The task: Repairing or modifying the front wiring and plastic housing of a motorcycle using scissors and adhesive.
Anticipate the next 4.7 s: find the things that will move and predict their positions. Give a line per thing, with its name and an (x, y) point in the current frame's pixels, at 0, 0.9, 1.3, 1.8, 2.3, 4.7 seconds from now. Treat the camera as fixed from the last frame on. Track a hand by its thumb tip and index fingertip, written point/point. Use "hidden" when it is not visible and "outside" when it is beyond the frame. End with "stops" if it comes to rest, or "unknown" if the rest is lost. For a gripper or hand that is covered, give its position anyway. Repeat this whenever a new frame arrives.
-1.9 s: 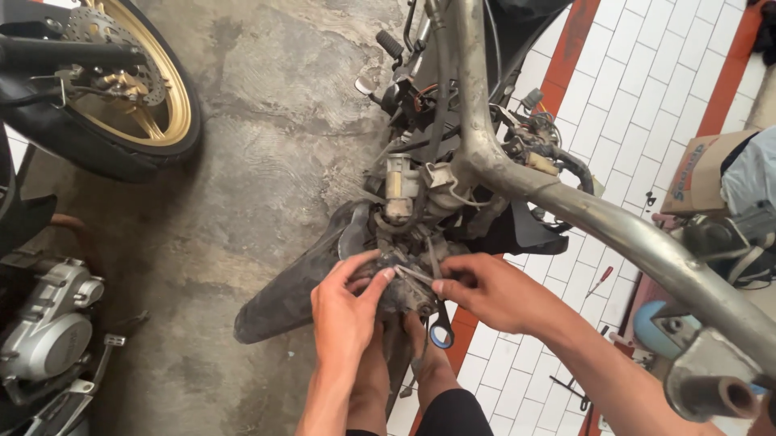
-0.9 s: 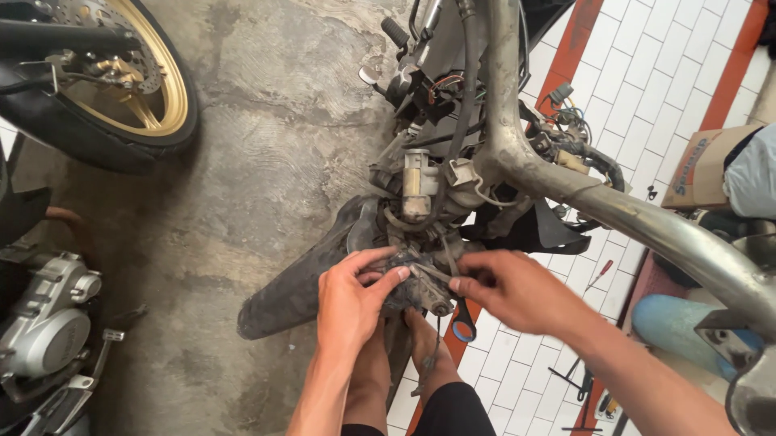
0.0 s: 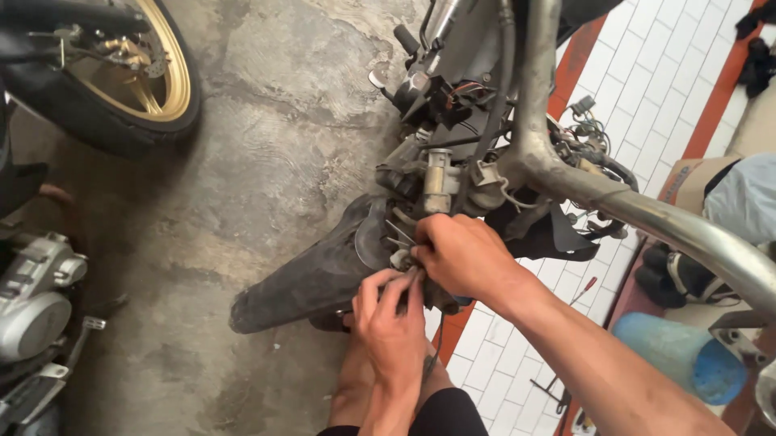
scissors with black and blue handles: (412, 246) (482, 325) (510, 361) (497, 352) (485, 373) outside
left hand: (419, 284)/(415, 274) (416, 288)/(405, 270) (385, 301)/(384, 290) (387, 294)/(383, 310) (410, 312)/(410, 311) (680, 279)/(668, 278)
right hand: (425, 254)/(426, 252) (492, 353)/(483, 324) (514, 379)/(511, 370) (502, 364)/(496, 354) (490, 384)/(483, 372) outside

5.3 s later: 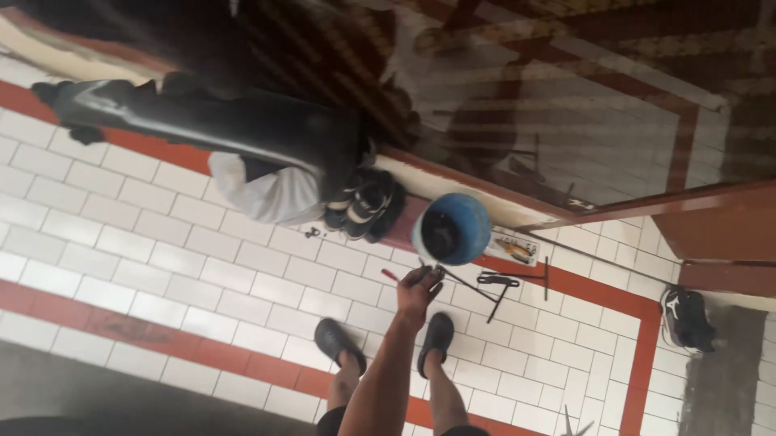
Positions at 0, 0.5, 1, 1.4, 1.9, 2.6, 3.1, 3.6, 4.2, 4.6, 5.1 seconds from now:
scissors with black and blue handles: (554, 396) (570, 416) (480, 329) outside outside outside outside outside outside outside outside
left hand: (437, 274)/(430, 270) (385, 322)/(393, 308) outside outside outside outside outside outside outside outside outside

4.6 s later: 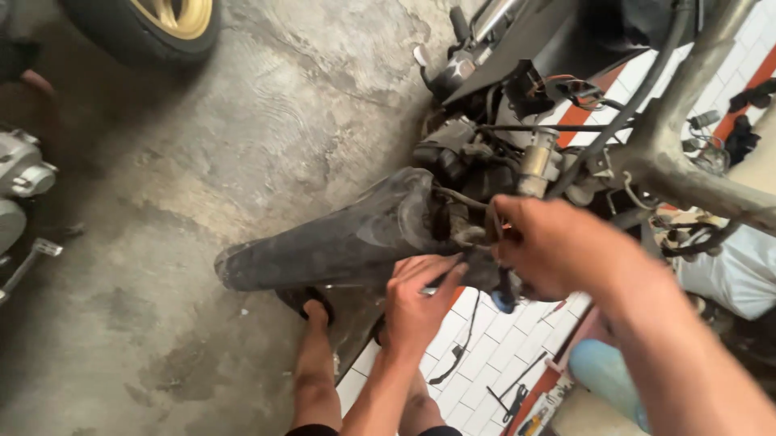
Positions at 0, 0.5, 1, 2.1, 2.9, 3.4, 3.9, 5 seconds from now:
scissors with black and blue handles: (501, 269) (585, 264) (499, 305) (479, 289) (496, 289) (476, 257) (542, 326) (465, 258)
left hand: (463, 272)/(459, 260) (498, 277)/(448, 229) (462, 262)/(460, 254) (447, 258)/(419, 237) (420, 268)/(410, 240) (370, 285)/(331, 266) (455, 277)/(461, 259) (452, 265)/(449, 259)
right hand: (510, 258)/(506, 243) (598, 280)/(610, 264) (506, 317)/(512, 303) (489, 281)/(494, 275) (490, 273)/(503, 262) (415, 246)/(424, 249) (546, 348)/(552, 325) (471, 264)/(482, 272)

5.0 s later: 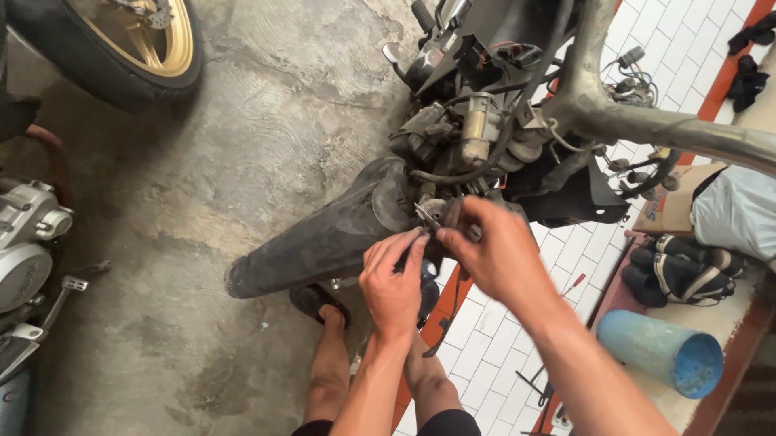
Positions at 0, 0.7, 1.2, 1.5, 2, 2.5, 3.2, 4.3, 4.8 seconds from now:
scissors with black and blue handles: (436, 230) (425, 257) (404, 337) (515, 324) (480, 287) (460, 258) (447, 242) (450, 255) (431, 228)
left hand: (426, 238)/(422, 234) (352, 307)/(341, 293) (273, 308)/(257, 300) (447, 241)/(434, 221) (411, 230)/(418, 219) (420, 228)/(428, 217) (395, 221)/(392, 217) (419, 227)/(418, 223) (419, 221)/(418, 220)
right hand: (443, 234)/(454, 240) (434, 269)/(425, 246) (424, 380)/(422, 340) (533, 337)/(532, 325) (491, 302)/(489, 288) (463, 269)/(464, 264) (452, 248)/(450, 242) (462, 262)/(458, 256) (439, 228)/(445, 233)

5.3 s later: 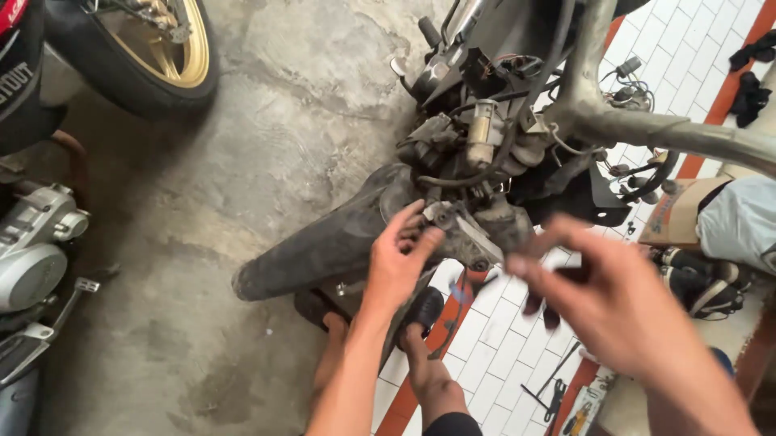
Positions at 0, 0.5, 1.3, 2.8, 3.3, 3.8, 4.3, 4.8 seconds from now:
scissors with black and blue handles: (500, 266) (468, 380) (451, 371) (485, 282) (491, 290) (496, 295) (493, 314) (505, 272)
left hand: (438, 238)/(423, 204) (418, 228)/(427, 217) (443, 209)/(437, 208) (329, 192)/(334, 191) (412, 234)/(413, 233) (414, 236)/(418, 232) (396, 228)/(403, 221) (392, 248)/(404, 239)
right hand: (516, 274)/(514, 277) (478, 379)/(480, 387) (458, 373)/(455, 376) (494, 289)/(487, 289) (498, 297)/(491, 295) (507, 305)/(503, 298) (504, 328)/(500, 321) (514, 275)/(510, 277)

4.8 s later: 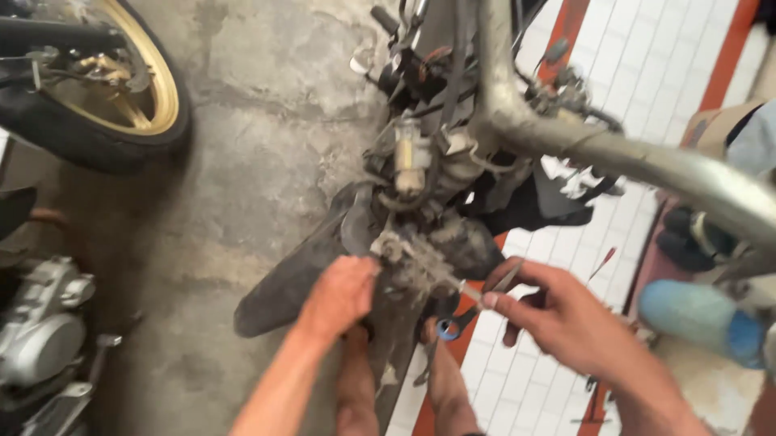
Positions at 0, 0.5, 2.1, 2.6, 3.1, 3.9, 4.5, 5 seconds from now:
scissors with black and blue handles: (480, 302) (470, 345) outside outside (404, 435) (397, 418) (395, 423) (398, 413)
left hand: (367, 280)/(376, 270) (217, 370)/(217, 358) (347, 240)/(336, 267) (347, 219)/(328, 228) (327, 187)/(332, 189) (277, 239)/(288, 231) (349, 273)/(354, 271) (366, 263)/(361, 225)
right hand: (490, 304)/(488, 305) (488, 347)/(485, 345) outside unknown

